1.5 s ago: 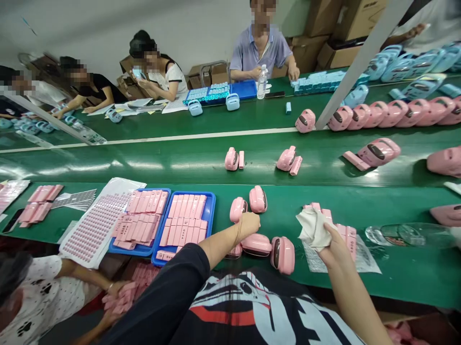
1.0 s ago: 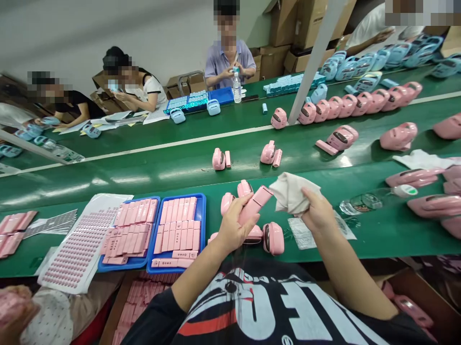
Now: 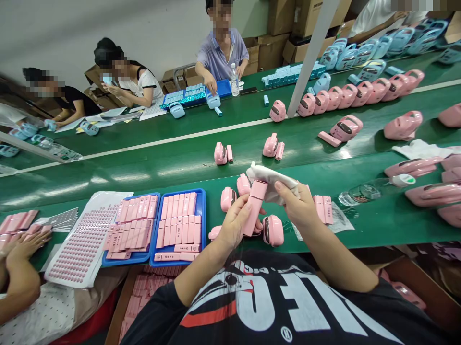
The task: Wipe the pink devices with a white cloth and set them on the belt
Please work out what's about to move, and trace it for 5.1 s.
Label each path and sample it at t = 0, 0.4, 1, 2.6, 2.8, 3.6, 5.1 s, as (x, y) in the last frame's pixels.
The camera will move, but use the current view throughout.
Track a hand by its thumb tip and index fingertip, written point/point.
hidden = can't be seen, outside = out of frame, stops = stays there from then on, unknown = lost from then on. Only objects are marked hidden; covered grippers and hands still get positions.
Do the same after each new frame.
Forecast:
white cloth: (272, 179) (259, 202) (277, 170) (247, 176) (235, 219) (236, 207) (276, 197)
pink stick microphone: (254, 206) (249, 222) (247, 202) (240, 207) (231, 195) (241, 189) (267, 190)
left hand: (254, 202)/(258, 200) (259, 209)/(254, 193) (235, 196)/(253, 182) (233, 184)/(251, 190) (220, 182)/(243, 186) (233, 185)/(254, 195) (265, 203)/(266, 198)
right hand: (275, 182)/(262, 172) (276, 216)/(258, 215) (284, 177)/(274, 165) (255, 197)/(245, 181) (250, 236)/(234, 228) (247, 226)/(235, 214) (269, 194)/(268, 189)

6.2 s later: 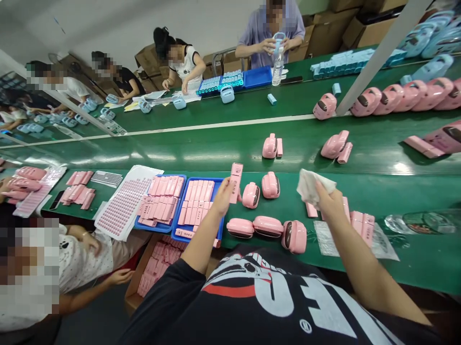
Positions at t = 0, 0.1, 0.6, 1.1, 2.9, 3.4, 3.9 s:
white cloth: (313, 186) (296, 176) (297, 169) (263, 202) (295, 195) (281, 175) (269, 158)
pink stick microphone: (235, 183) (252, 187) (265, 198) (270, 190) (298, 189) (267, 165) (244, 148)
pink speaker with handle: (240, 227) (240, 227) (240, 227) (240, 227) (231, 152) (233, 145) (234, 146)
left hand: (234, 179)/(238, 180) (242, 181)/(253, 184) (266, 195)/(269, 198) (261, 186)/(275, 195) (234, 152)/(231, 152) (233, 148)/(229, 146) (256, 202)/(246, 188)
right hand: (315, 181)/(310, 181) (297, 179)/(291, 172) (299, 184)/(294, 166) (270, 215)/(261, 199) (296, 186)/(295, 189) unknown

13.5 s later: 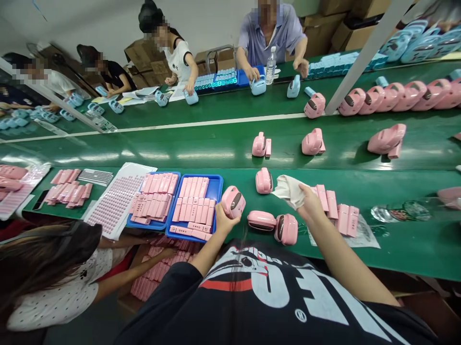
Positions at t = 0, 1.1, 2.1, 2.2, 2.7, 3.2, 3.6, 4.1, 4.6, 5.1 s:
white cloth: (289, 190) (279, 176) (247, 195) (267, 183) (269, 176) (286, 166) (275, 169) (269, 175) (248, 197) (283, 181)
pink speaker with handle: (233, 202) hidden hidden hidden hidden hidden hidden (237, 220) stops
pink speaker with handle: (264, 180) (257, 189) (250, 197) (249, 198) (247, 204) (264, 196) (261, 194) (250, 185) (250, 184) (263, 188)
left hand: (232, 210)/(227, 204) (268, 215)/(237, 176) unknown
right hand: (298, 179)/(290, 180) (263, 177)/(259, 171) (261, 212)/(251, 191) (267, 202)/(258, 182) (268, 173)/(254, 166) (273, 167)/(267, 160) (274, 168)/(259, 166) (273, 184)/(262, 169) (249, 213)/(239, 207) (285, 167)/(273, 174)

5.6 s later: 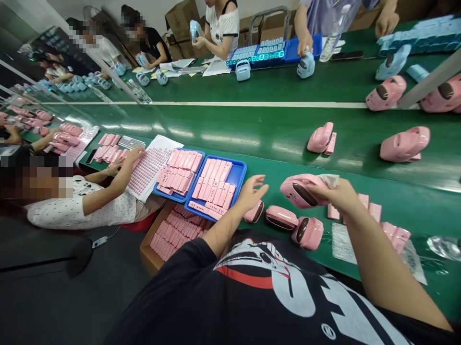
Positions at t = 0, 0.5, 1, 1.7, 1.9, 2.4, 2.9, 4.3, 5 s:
white cloth: (329, 182) (324, 198) (331, 197) (331, 171) (285, 185) (297, 178) (287, 198) (297, 200) (369, 196)
pink stick microphone: (228, 196) (228, 196) (229, 192) (296, 198) (290, 204) (284, 198) (300, 187) (303, 190) (359, 207)
pink speaker with handle: (304, 191) (307, 202) (312, 201) stops
left hand: (267, 186)/(264, 176) (234, 200)/(229, 196) (233, 194)/(229, 192) (293, 202)/(295, 195) (270, 176)/(294, 190) (263, 173)/(294, 190) (274, 176)/(295, 198) (287, 183)/(301, 198) (256, 203)/(257, 197)
right hand: (306, 185)/(314, 187) (311, 192)/(318, 204) (326, 190)/(325, 195) (335, 171)/(321, 160) (284, 207)/(272, 192) (303, 207)/(290, 192) (284, 223)/(271, 210) (294, 223)/(285, 205) (360, 188)/(362, 187)

